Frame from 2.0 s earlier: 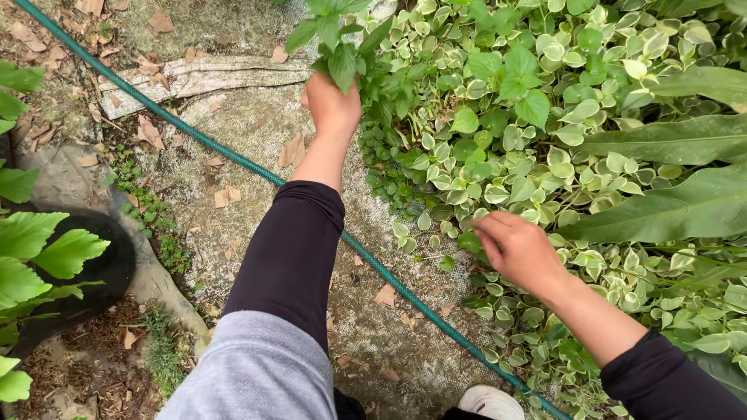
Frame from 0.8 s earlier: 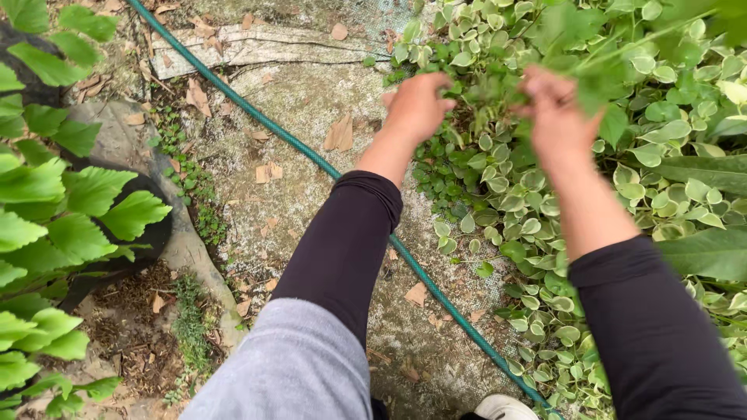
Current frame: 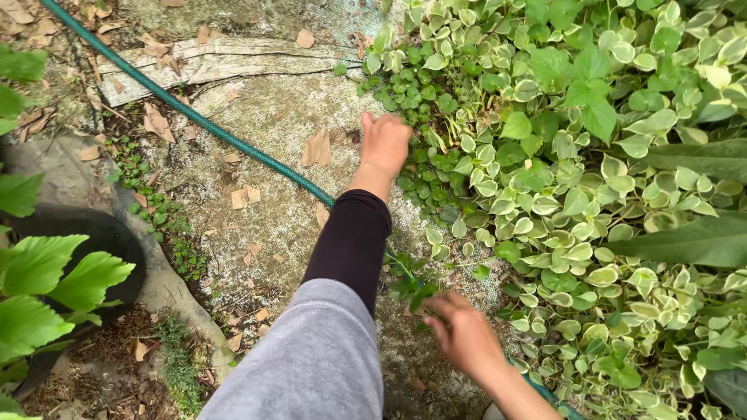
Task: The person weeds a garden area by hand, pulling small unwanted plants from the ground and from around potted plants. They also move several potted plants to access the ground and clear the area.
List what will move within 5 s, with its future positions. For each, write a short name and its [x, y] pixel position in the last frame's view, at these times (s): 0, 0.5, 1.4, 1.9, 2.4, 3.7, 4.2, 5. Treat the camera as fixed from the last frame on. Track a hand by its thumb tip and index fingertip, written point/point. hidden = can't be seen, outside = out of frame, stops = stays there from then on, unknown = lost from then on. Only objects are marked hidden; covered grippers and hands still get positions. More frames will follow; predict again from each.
left hand: [396, 137]/[405, 144] [417, 134]/[424, 131] [403, 122]/[414, 119] [387, 140]/[398, 132] [403, 134]/[397, 123] [395, 202]/[394, 197] [399, 187]/[401, 185] [405, 193]/[405, 182]
right hand: [429, 320]/[424, 303] [419, 153]/[432, 119] [418, 212]/[406, 190] [401, 162]/[386, 157] [395, 315]/[381, 297] [417, 278]/[419, 266] [431, 254]/[432, 242] [441, 225]/[453, 209]

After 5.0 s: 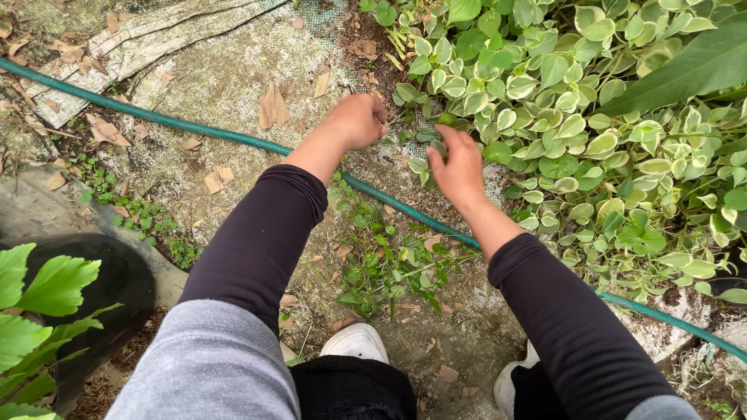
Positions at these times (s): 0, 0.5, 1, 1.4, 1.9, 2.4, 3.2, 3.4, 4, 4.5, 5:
bunch of leafy green weeds: [391, 264] [391, 264] [384, 267] [434, 258] [438, 247] [372, 239] [407, 206] [435, 165] [477, 202] stops
long green grass blades: hidden hidden hidden hidden hidden hidden [634, 81] [683, 38] [664, 10] outside outside
left hand: [384, 131]/[381, 119] [376, 125]/[372, 119] [444, 137]/[439, 125] [418, 116]/[412, 106] [410, 236]/[422, 186] [330, 243]/[329, 220] [376, 234]/[361, 189] [480, 190]/[489, 137] [649, 83]/[656, 34] outside [683, 66]/[680, 66]
right hand: [430, 152]/[438, 133] [383, 183]/[385, 166] [401, 297]/[386, 278] [453, 315]/[442, 254] [454, 275]/[440, 258] [404, 272]/[389, 243] [650, 103]/[639, 96] [690, 57]/[681, 59] [696, 32]/[688, 44] [707, 144]/[737, 125] [712, 96]/[703, 106]

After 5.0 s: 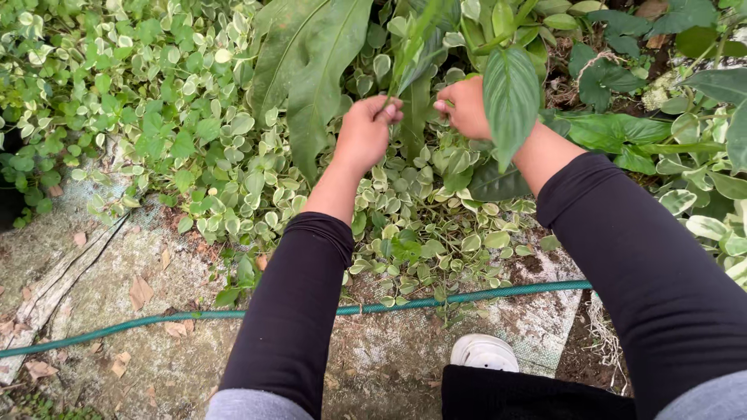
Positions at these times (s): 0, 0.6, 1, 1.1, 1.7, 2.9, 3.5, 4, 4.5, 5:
long green grass blades: [414, 47] [270, 20] [226, 48] [199, 49] [207, 98] [264, 150] [274, 151] [317, 149] [338, 150] [351, 174]
round-leaved weed sprig: hidden hidden hidden hidden [334, 228] [334, 228] [341, 231] [318, 227] [340, 224] [360, 254]
left hand: [394, 107]/[399, 105] [318, 73]/[331, 87] [267, 82]/[262, 91] [242, 89]/[246, 101] [249, 139]/[252, 144] [276, 182]/[288, 199] [285, 190]/[295, 207] [326, 191]/[344, 191] [350, 201]/[364, 207] [345, 221]/[352, 207]
right hand: [436, 108]/[445, 114] [445, 69]/[431, 45] unknown

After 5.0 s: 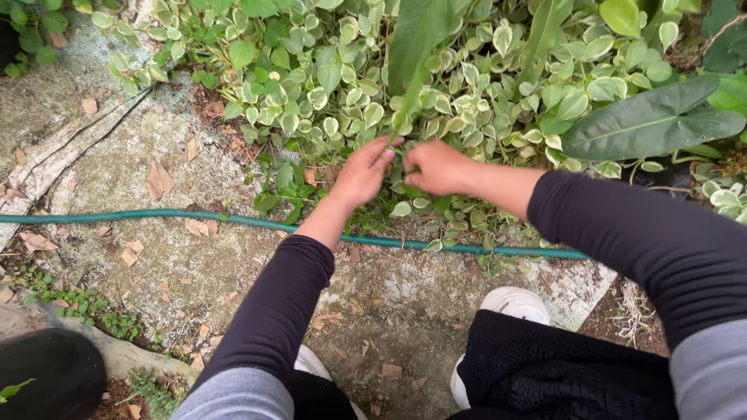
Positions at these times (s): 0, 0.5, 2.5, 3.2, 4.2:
long green grass blades: [411, 99] [470, 89] hidden [253, 62] [225, 54]
round-leaved weed sprig: [413, 187] [410, 180] [157, 117] [231, 92] [209, 86]
variegated vine strand: hidden [452, 205] [304, 166] [310, 133] [354, 124]
left hand: [393, 150]/[401, 137] [407, 143]/[401, 148] unknown
right hand: [407, 185]/[409, 176] [414, 171]/[424, 165] [181, 100]/[189, 98] [335, 148]/[311, 106] [419, 142]/[412, 136]

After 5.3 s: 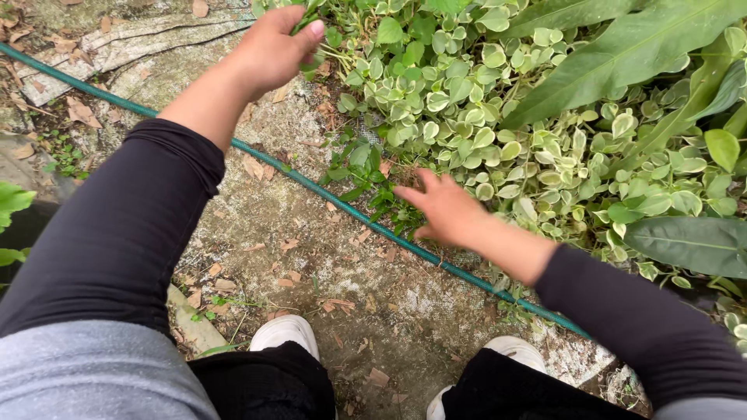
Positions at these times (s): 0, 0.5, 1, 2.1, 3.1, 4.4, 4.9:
bunch of leafy green weeds: [371, 184] [324, 188] [184, 219] [169, 198] stops
long green grass blades: [310, 14] [318, 85] [117, 142] [169, 157] stops
round-leaved weed sprig: [310, 58] [296, 165] [163, 211] hidden hidden hidden hidden
left hand: [321, 29]/[319, 37] [296, 141]/[299, 147] [169, 212]/[146, 205] [268, 128]/[243, 101] [288, 26]/outside outside outside
right hand: [424, 232]/[407, 191] [340, 204]/[335, 182] [319, 219]/[314, 207] [377, 59]/[371, 44] outside outside outside

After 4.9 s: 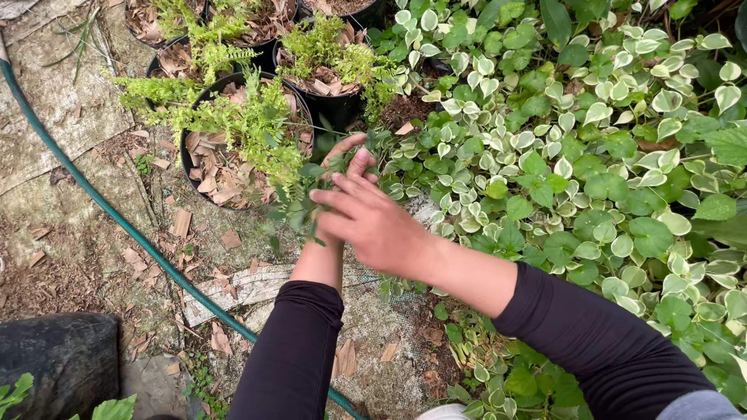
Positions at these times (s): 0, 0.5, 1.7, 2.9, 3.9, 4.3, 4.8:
wiry weed with small dark leaves: [309, 175] [305, 158] [187, 350] [187, 343] stops
small black plastic pot: [438, 68] [438, 68] [438, 68] [438, 68] [447, 65] [445, 64] [453, 66]
left hand: [366, 153]/[361, 138] [354, 146]/[361, 146] [249, 374]/[224, 378] [333, 367]/[303, 335] [349, 388]/[321, 354] [355, 398]/[327, 365] [361, 397]/[336, 364]
right hand: [351, 221]/[327, 212] [382, 150]/[379, 136] [440, 122]/[427, 114] [466, 93]/[469, 90] [460, 62]/[456, 54] [448, 75]/[461, 63] [477, 49]/[481, 52]

